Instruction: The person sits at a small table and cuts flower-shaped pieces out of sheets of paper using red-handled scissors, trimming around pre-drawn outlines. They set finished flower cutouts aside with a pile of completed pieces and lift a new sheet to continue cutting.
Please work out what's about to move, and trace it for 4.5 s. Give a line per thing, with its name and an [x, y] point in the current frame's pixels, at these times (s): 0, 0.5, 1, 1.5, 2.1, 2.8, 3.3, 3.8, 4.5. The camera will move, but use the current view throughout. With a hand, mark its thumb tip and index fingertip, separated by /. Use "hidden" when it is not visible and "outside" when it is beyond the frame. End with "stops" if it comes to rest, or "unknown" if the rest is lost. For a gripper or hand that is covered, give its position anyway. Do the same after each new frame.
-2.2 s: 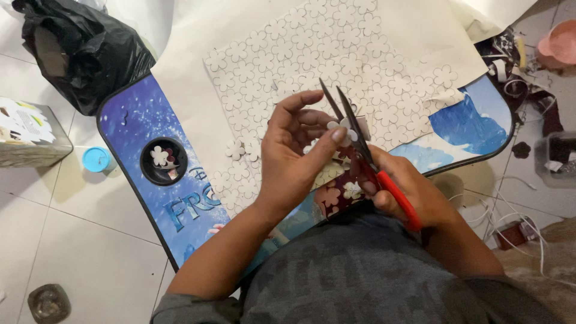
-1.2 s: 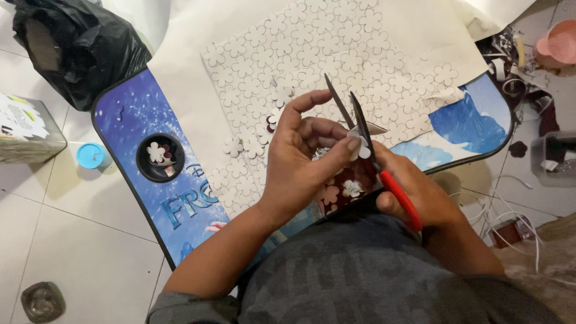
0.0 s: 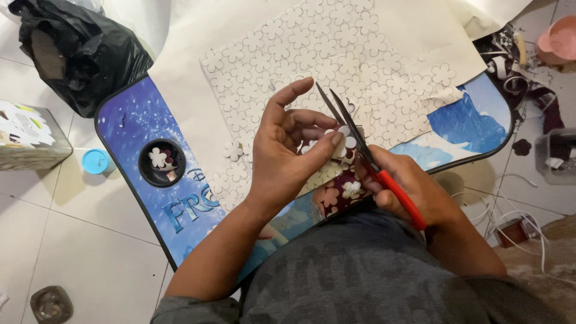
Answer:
red-handled scissors: [369, 158] [366, 159] [364, 161] [375, 155] [384, 150] [376, 151] [370, 149] [364, 150] [368, 154]
small white paper flower cutout: [341, 139] [330, 134] [322, 127] [304, 122] [283, 115] hidden hidden hidden hidden
white and maroon paper piece with flower outlines: hidden [340, 140] [340, 140] [340, 140] [344, 142] [312, 94] [327, 114] stops
left hand: [335, 138]/[310, 84] [327, 134]/[297, 77] [320, 127]/[287, 74] [307, 112]/[283, 73] [341, 156]/[345, 131] [320, 108]/[296, 67] [339, 126]/[309, 83] [330, 125]/[299, 83] [333, 131]/[300, 81]
right hand: [384, 195]/[353, 174] [383, 197]/[357, 179] [377, 200]/[364, 186] [385, 191]/[372, 178] [383, 186]/[373, 164] [383, 189]/[357, 153] [377, 184]/[350, 162] [374, 186]/[344, 159] [385, 191]/[348, 165]

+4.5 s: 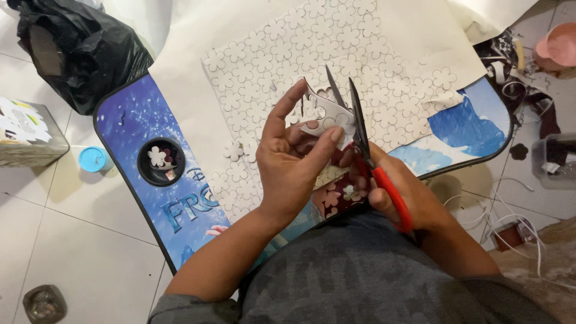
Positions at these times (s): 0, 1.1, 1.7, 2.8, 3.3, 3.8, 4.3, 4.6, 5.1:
white and maroon paper piece with flower outlines: [328, 117] [326, 102] [327, 106] [332, 122] [338, 129] [331, 122] [328, 115] [330, 114] [338, 124]
left hand: [332, 133]/[300, 83] [315, 123]/[275, 72] [316, 120]/[279, 72] [334, 133]/[324, 120] [341, 138]/[322, 108] [334, 134]/[312, 100] [325, 127]/[299, 93] [318, 122]/[291, 88] [339, 139]/[320, 100]
right hand: [383, 193]/[346, 167] [373, 200]/[358, 186] [373, 197]/[359, 184] [368, 194]/[343, 172] [382, 196]/[342, 154] [384, 197]/[349, 172] [380, 200]/[356, 188] [378, 202]/[359, 190] [384, 200]/[347, 161]

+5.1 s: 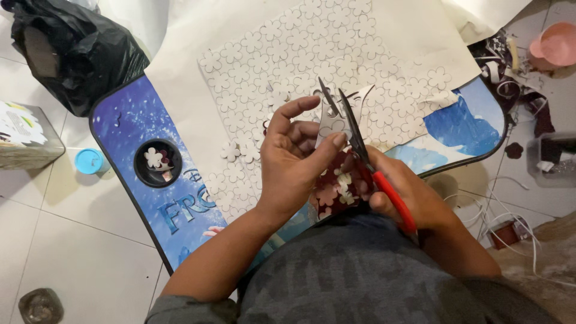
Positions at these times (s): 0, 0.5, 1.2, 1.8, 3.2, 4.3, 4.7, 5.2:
white and maroon paper piece with flower outlines: [335, 124] [337, 121] [339, 118] [345, 124] [348, 134] [347, 135] [346, 131] [347, 129]
left hand: [336, 139]/[317, 100] [331, 133]/[305, 90] [326, 129]/[298, 85] [330, 134]/[300, 82] [345, 141]/[331, 103] [344, 144]/[319, 89] [335, 139]/[310, 86] [335, 136]/[310, 87]
right hand: [381, 199]/[345, 161] [380, 199]/[348, 169] [375, 199]/[356, 180] [383, 202]/[350, 166] [380, 196]/[346, 162] [387, 198]/[349, 160] [383, 201]/[352, 173] [384, 201]/[351, 174]

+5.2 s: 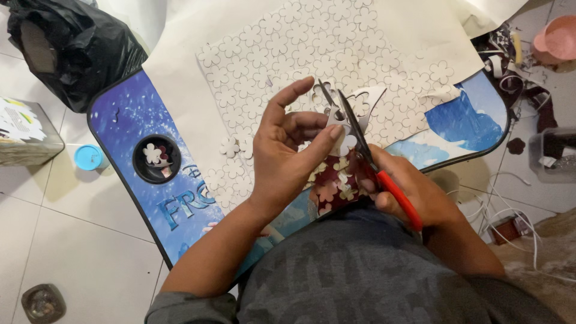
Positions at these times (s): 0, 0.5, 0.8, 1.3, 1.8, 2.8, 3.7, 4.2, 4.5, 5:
white and maroon paper piece with flower outlines: [347, 124] [347, 125] [343, 123] [330, 118] [336, 127] [332, 117] [340, 115] [336, 121] [335, 128] [350, 130]
left hand: [335, 132]/[311, 82] [337, 132]/[315, 88] [327, 125]/[304, 79] [328, 123]/[299, 79] [343, 138]/[323, 93] [337, 129]/[311, 83] [326, 126]/[294, 71] [334, 132]/[307, 77] [334, 129]/[320, 95] [349, 135]/[336, 103]
right hand: [385, 197]/[352, 170] [382, 196]/[353, 170] [382, 200]/[352, 167] [382, 197]/[358, 176] [384, 196]/[352, 156] [379, 200]/[351, 156] [379, 198]/[365, 179] [381, 195]/[352, 162] [379, 192]/[345, 161] [383, 191]/[348, 166]

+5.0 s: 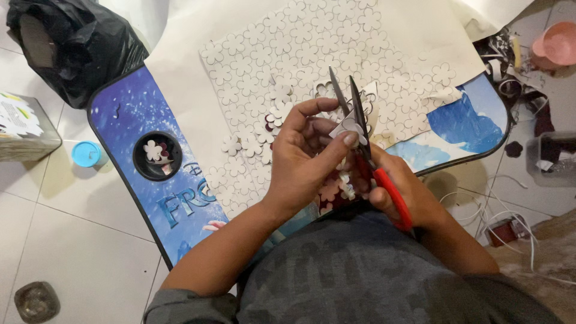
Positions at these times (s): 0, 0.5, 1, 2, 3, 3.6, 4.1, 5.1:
white and maroon paper piece with flower outlines: [349, 131] [347, 136] [350, 142] [329, 136] [333, 126] stops
left hand: [348, 137]/[335, 104] [342, 135]/[328, 98] [346, 141]/[329, 101] [322, 123]/[295, 81] [335, 134]/[311, 85] [333, 131]/[304, 80] [331, 129]/[297, 71] [328, 127]/[305, 80]
right hand: [382, 192]/[347, 167] [382, 193]/[350, 164] [388, 199]/[349, 163] [377, 203]/[353, 181] [379, 198]/[352, 166] [377, 202]/[350, 163] [380, 201]/[349, 164] [376, 201]/[353, 176]

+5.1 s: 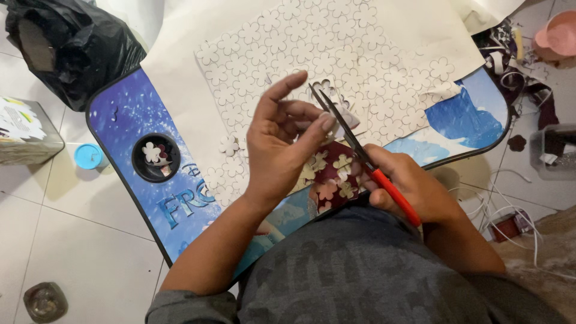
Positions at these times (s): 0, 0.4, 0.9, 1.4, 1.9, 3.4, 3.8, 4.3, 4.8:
white and maroon paper piece with flower outlines: [335, 121] [346, 126] [350, 123] [357, 138] [350, 138] [336, 132] [337, 128] [328, 122] [324, 119]
left hand: [328, 124]/[305, 76] [345, 138]/[329, 100] [353, 136]/[341, 112] [355, 139]/[342, 114] [348, 141]/[335, 114] [341, 137]/[321, 95] [341, 136]/[313, 82] [328, 127]/[297, 73] [321, 121]/[286, 70]
right hand: [378, 197]/[355, 172] [386, 192]/[347, 166] [382, 187]/[351, 166] [387, 198]/[346, 146] [389, 193]/[344, 153] [380, 200]/[351, 161] [388, 198]/[353, 164] [383, 202]/[366, 181] [379, 203]/[369, 186]

